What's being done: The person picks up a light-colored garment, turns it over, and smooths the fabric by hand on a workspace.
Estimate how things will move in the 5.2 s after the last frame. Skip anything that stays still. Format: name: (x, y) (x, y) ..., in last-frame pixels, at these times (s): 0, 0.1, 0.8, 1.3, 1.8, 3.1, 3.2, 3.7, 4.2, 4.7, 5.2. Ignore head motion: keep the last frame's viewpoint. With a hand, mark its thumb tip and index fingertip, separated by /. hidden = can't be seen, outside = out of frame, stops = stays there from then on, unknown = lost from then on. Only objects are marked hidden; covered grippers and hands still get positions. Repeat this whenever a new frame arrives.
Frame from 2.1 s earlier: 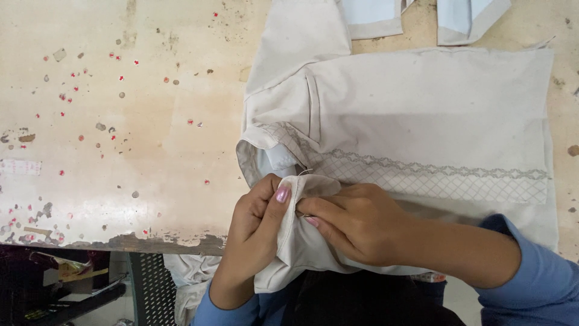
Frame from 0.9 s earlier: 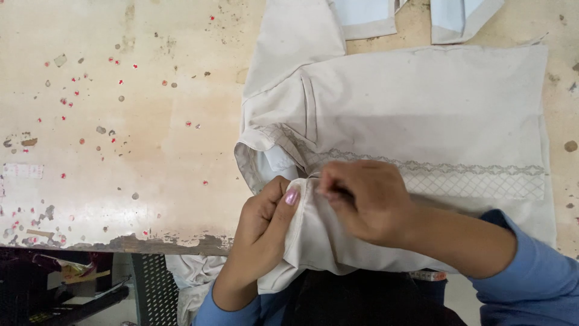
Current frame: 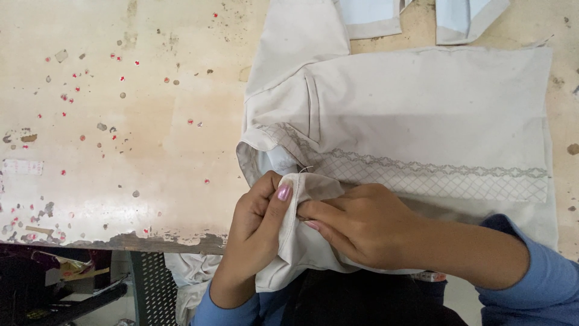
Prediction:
cream shirt with patterned placket: (398, 154) (398, 154) (398, 154) (397, 154) (397, 152) (391, 161) (389, 158) (342, 153) outside (380, 80) (368, 80)
dark red thread snips: hidden hidden hidden (334, 223) (342, 186) outside outside stops
left hand: (288, 185)/(284, 211) (287, 185)/(285, 210) (289, 187)/(288, 211) (295, 189)/(293, 213) (289, 188)/(284, 212) (242, 253)/(244, 252) (247, 257)/(249, 246) (203, 225)/(206, 225) (43, 53)/(45, 32) (378, 199)/(387, 160) (367, 208)/(372, 149)
right hand: (313, 225)/(299, 213) (314, 225)/(300, 214) (309, 226)/(301, 217) (307, 226)/(306, 223) (323, 186)/(320, 183) outside outside (285, 68)/(252, 31) outside (487, 197)/(492, 149) (522, 176)/(547, 143)

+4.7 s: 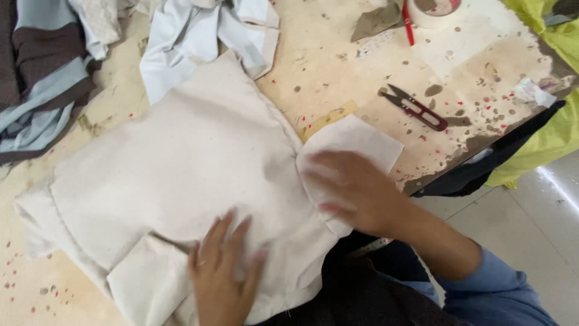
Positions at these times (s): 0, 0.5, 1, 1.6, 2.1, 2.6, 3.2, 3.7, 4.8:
cream shirt with patterned placket: (194, 181) (201, 176) (219, 202) (200, 208) (244, 167) (255, 169) (228, 169) (219, 155) (222, 153)
left hand: (261, 251)/(246, 221) (272, 255)/(244, 213) (242, 271)/(233, 238) outside (300, 259)/(293, 227) (274, 250)/(248, 219) (262, 248)/(244, 241) (251, 253)/(259, 237) (250, 252)/(261, 253)
right hand: (322, 207)/(304, 172) (357, 165)/(353, 135) (324, 194)/(319, 151) (291, 231)/(270, 195) (338, 158)/(346, 132) (324, 182)/(317, 147) (258, 212)/(253, 210) (237, 155)/(237, 149) (256, 204)/(255, 192)

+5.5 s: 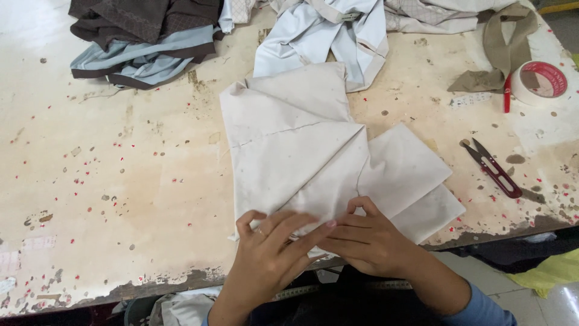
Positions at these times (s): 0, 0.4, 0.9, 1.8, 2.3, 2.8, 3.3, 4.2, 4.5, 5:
cream shirt with patterned placket: (317, 158) (307, 161) (302, 161) (300, 163) (303, 162) (299, 158) (289, 174) (258, 185) (227, 202) (308, 156)
left hand: (316, 243)/(330, 223) (297, 243)/(295, 230) (277, 239)/(276, 233) (275, 243)/(276, 233) (276, 251)/(275, 242) (333, 230)/(333, 230) (266, 250)/(270, 252) (166, 271)/(174, 261) unknown
right hand: (326, 245)/(320, 241) (362, 209)/(362, 201) (341, 228)/(335, 221) (344, 238)/(343, 230) (356, 225)/(354, 225) (344, 234)/(344, 231) (417, 238)/(409, 236) (356, 139)/(336, 110) (378, 113)/(370, 107) outside

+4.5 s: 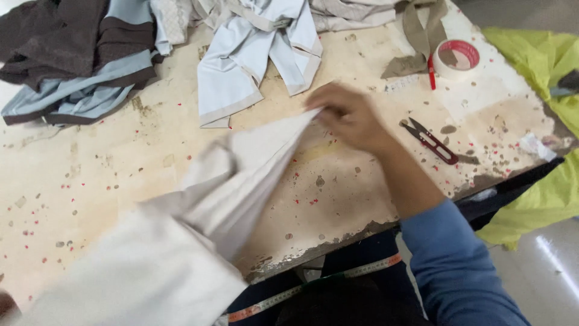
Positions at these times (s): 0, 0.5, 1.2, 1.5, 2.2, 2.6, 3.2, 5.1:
cream shirt with patterned placket: (185, 226) (260, 164) (267, 193) (265, 190) (229, 183) (258, 186) outside hidden
cream shirt with pale blue lining: (291, 41) (291, 41) (291, 41) (291, 41) (291, 41) (291, 41) (291, 41) (270, 98)
right hand: (317, 111)/(310, 106) (534, 165)/(522, 160) (325, 107)/(324, 90) (326, 104)/(325, 100) (453, 64)/(436, 62) (369, 154)/(360, 151) (249, 134)/(248, 134) (393, 14)/(391, 16)

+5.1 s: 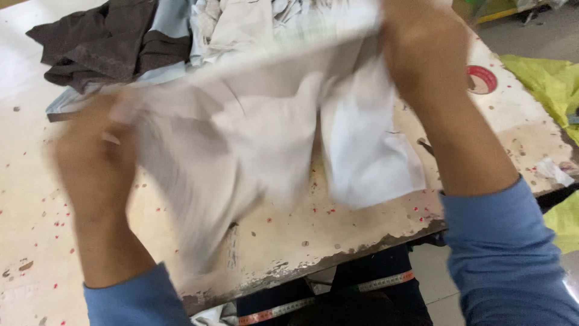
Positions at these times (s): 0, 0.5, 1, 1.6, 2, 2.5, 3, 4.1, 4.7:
cream shirt with pale blue lining: (280, 127) (303, 117) (307, 143) (306, 153) (306, 153) (314, 155) (315, 150) (268, 203) (248, 192)
left hand: (136, 126)/(144, 114) (196, 229)/(208, 216) (207, 247)/(213, 246) (197, 232)/(192, 260) (195, 230)/(195, 258) (188, 231)/(203, 252) (224, 238)/(221, 238) (126, 223)/(119, 240) (151, 253)/(173, 255)
right hand: (397, 60)/(395, 62) (414, 178)/(378, 139) (408, 191)/(403, 187) (403, 173)/(418, 195) (406, 169)/(424, 192) (406, 180)/(407, 185) (405, 175)/(407, 180) (409, 139)/(407, 131) (353, 183)/(348, 175)

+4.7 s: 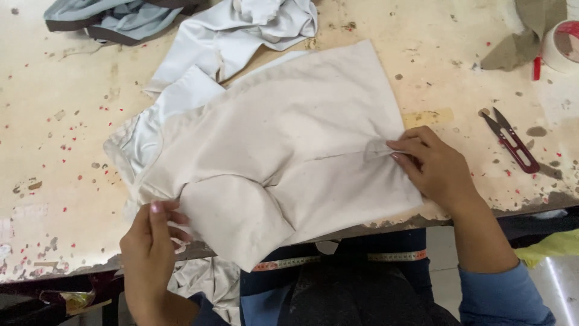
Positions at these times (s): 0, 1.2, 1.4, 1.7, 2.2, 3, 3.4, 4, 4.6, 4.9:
cream shirt with pale blue lining: (271, 149) outside (387, 15) (386, 41) (294, 53) (311, 118) (329, 124) (331, 130) (322, 137) (323, 132)
right hand: (396, 157)/(391, 146) outside outside outside outside (493, 205)/(474, 191) (450, 172)/(437, 157) (425, 151)/(426, 117) (427, 155)/(434, 117) (419, 152)/(428, 111)

